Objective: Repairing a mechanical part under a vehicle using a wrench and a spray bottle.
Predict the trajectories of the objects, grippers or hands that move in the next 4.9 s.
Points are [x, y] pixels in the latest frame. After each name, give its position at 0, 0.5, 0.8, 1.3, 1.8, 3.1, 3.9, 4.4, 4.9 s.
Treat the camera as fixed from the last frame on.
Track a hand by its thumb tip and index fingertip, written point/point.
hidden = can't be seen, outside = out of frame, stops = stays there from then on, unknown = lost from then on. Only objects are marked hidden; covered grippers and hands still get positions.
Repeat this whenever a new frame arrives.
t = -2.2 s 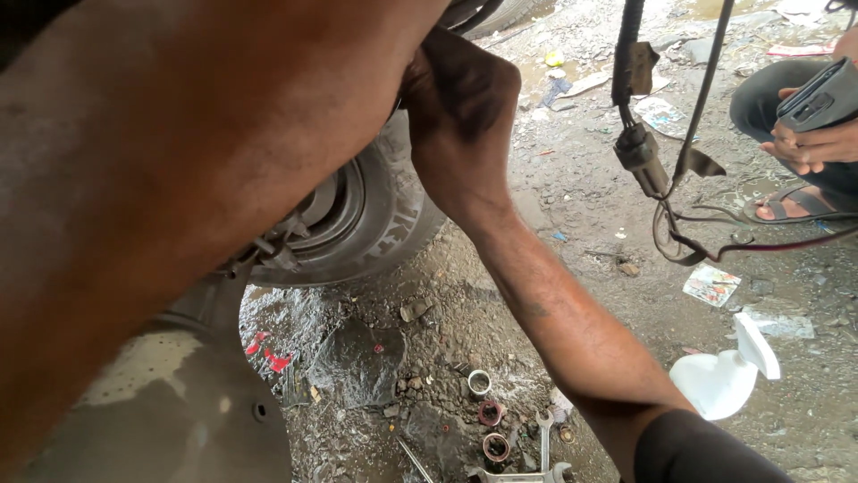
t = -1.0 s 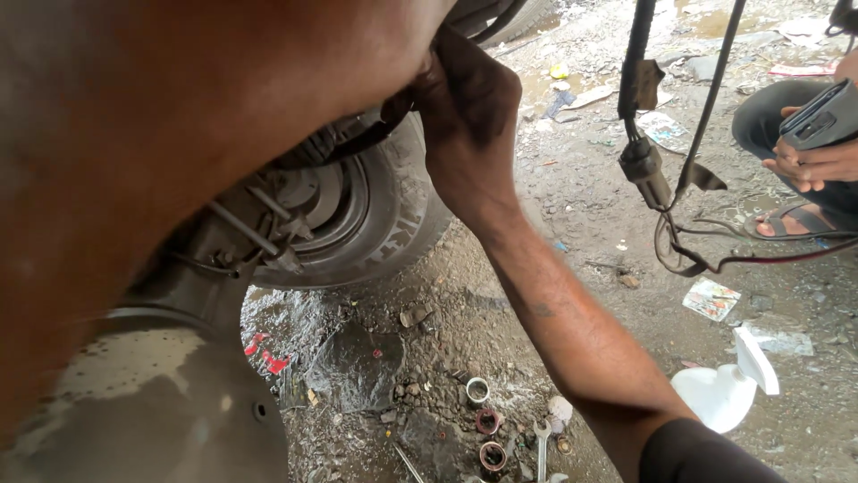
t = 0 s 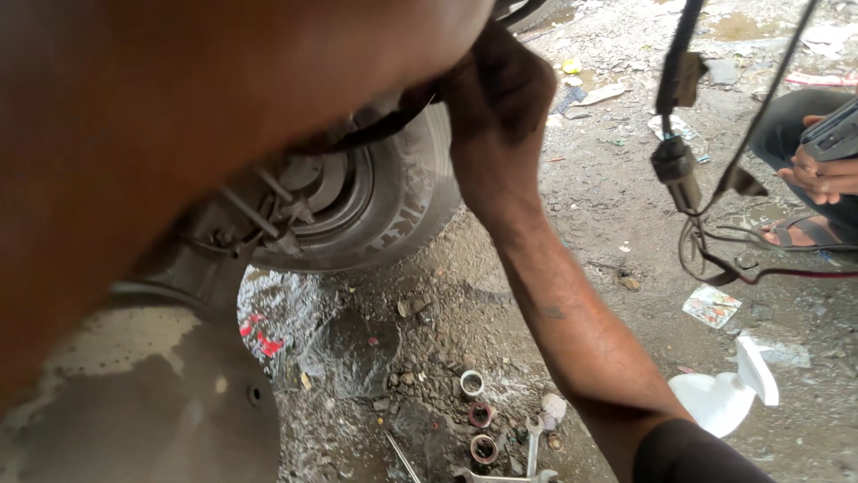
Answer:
left hand: [202, 190]/[185, 161] [143, 263]/[116, 237] [110, 216]/[41, 155] [54, 131]/outside [311, 120]/[260, 81] [343, 113]/[321, 90] [343, 113]/[323, 90] unknown
right hand: [444, 45]/[420, 50] [450, 19]/[447, 82] [478, 43]/[512, 55] [382, 54]/[376, 37] outside/[319, 11] [265, 6]/[291, 25] outside/[319, 50] unknown

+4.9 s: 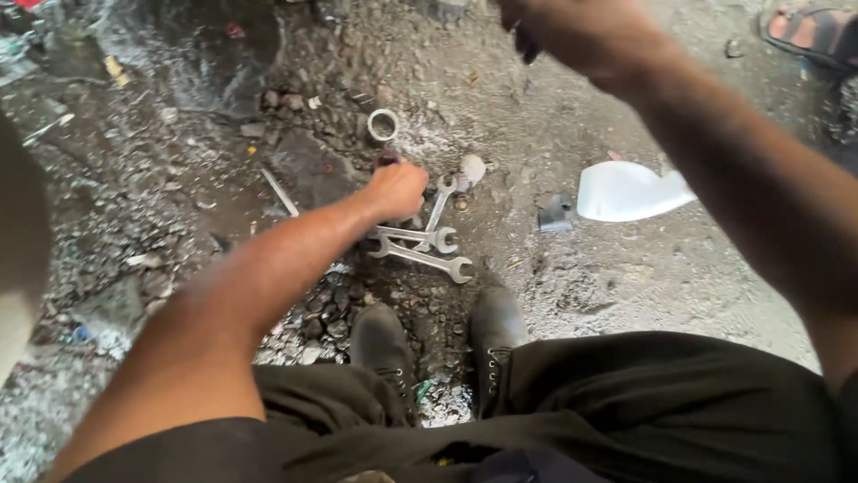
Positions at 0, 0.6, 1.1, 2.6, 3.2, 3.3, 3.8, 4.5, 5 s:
silver open-end wrench: [437, 212] [429, 148] hidden hidden hidden hidden hidden hidden hidden
left hand: [415, 196]/[416, 192] [423, 155]/[410, 146] unknown
right hand: outside/[508, 20] outside outside unknown

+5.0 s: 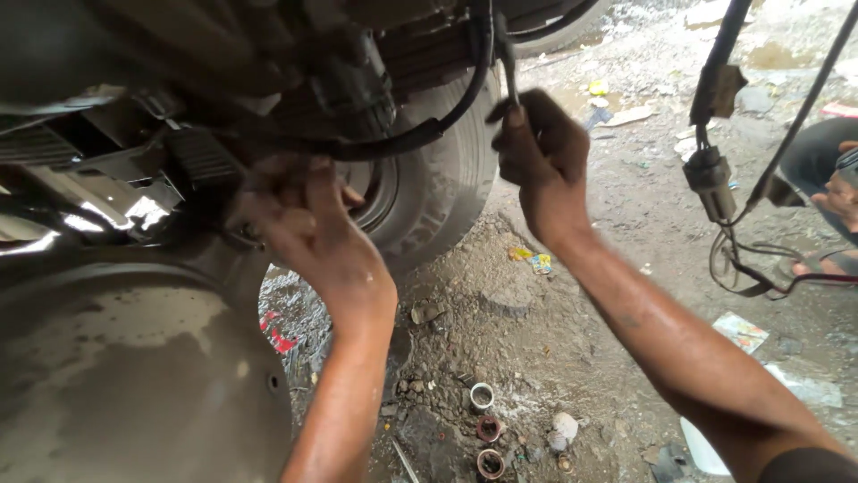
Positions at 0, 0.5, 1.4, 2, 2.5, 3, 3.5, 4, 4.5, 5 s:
silver open-end wrench: [511, 83] [490, 58] [492, 41] [483, 42] [490, 76] [471, 132] [513, 59] [499, 52] [472, 40] [470, 67]
left hand: [326, 160]/[289, 162] [449, 150]/[399, 99] [432, 139]/[441, 74] [432, 147]/[453, 41] [451, 140]/[452, 83] [452, 139]/[445, 105] [449, 149]/[437, 101] [449, 147]/[437, 113] stops
right hand: [510, 112]/[490, 121] [507, 86]/[490, 96] [499, 43]/[487, 6] [489, 46]/[459, 32] [496, 89]/[469, 64] [492, 158]/[465, 126] [524, 86]/[520, 45] [503, 71]/[504, 33] [483, 61]/[475, 27] [481, 96]/[466, 82]

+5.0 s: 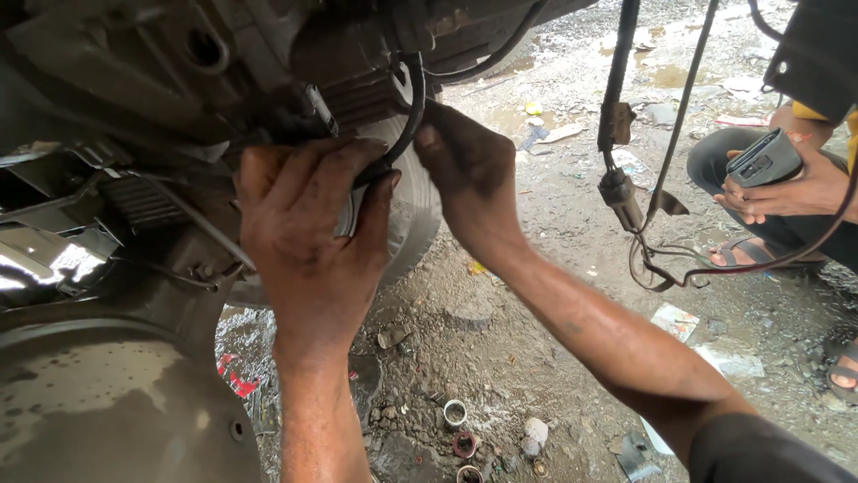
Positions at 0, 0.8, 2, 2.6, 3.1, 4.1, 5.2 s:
silver open-end wrench: [406, 105] [406, 81] [425, 100] [412, 92] [399, 85] [433, 127] hidden
right hand: [419, 131]/[405, 118] [419, 92]/[404, 65] [433, 112]/[421, 79] [423, 116]/[413, 79] [412, 98]/[395, 72] [439, 139]/[423, 142] [430, 100]/[412, 78]

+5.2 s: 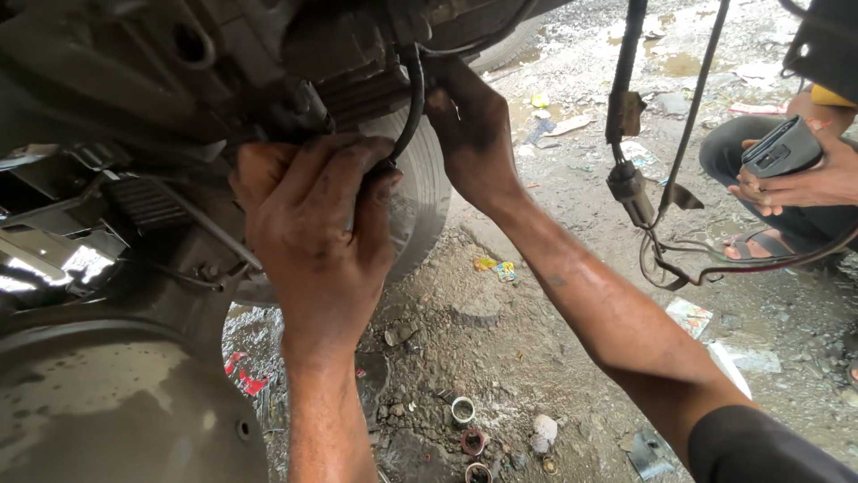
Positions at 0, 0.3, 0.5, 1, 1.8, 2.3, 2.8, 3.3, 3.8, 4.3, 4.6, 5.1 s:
silver open-end wrench: hidden hidden hidden [418, 159] [433, 83] [399, 69] [422, 133] [432, 89] [402, 172] [435, 115] [427, 114] [412, 148]
right hand: [428, 91]/[411, 69] [423, 83]/[406, 62] [423, 90]/[405, 80] [430, 188]/[410, 163] [434, 96]/[424, 63] [421, 102]/[409, 76] [432, 164]/[420, 149] [431, 97]/[417, 73] [415, 181]/[387, 152] [442, 130]/[442, 90] [431, 132]/[424, 93] [418, 165]/[402, 116]

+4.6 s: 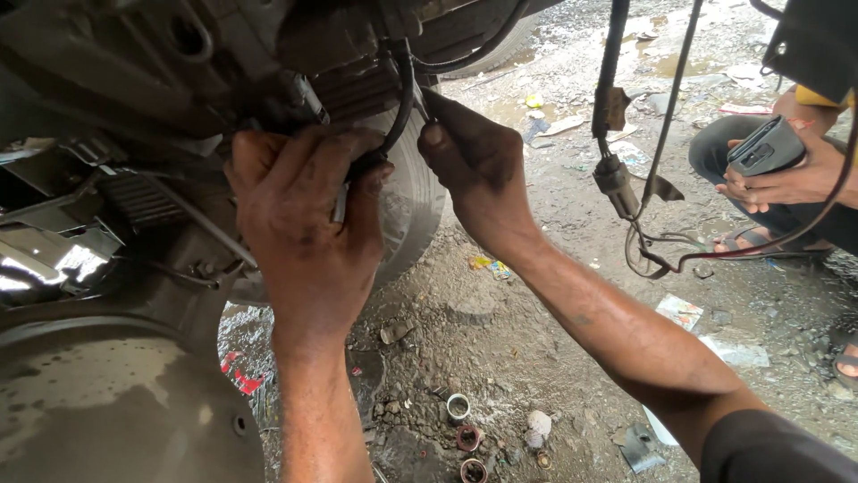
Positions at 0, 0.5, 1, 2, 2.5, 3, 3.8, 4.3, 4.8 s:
silver open-end wrench: [424, 113] [409, 146] [422, 102] [401, 147] [418, 105] [386, 75] [415, 105] [415, 110] [414, 115]
right hand: [428, 131]/[421, 92] [414, 163]/[399, 114] [431, 126]/[424, 92] [408, 151]/[390, 109] [421, 127]/[418, 97] [406, 96]/[392, 63] [425, 128]/[415, 93] [407, 108]/[393, 103] [421, 151]/[416, 112]

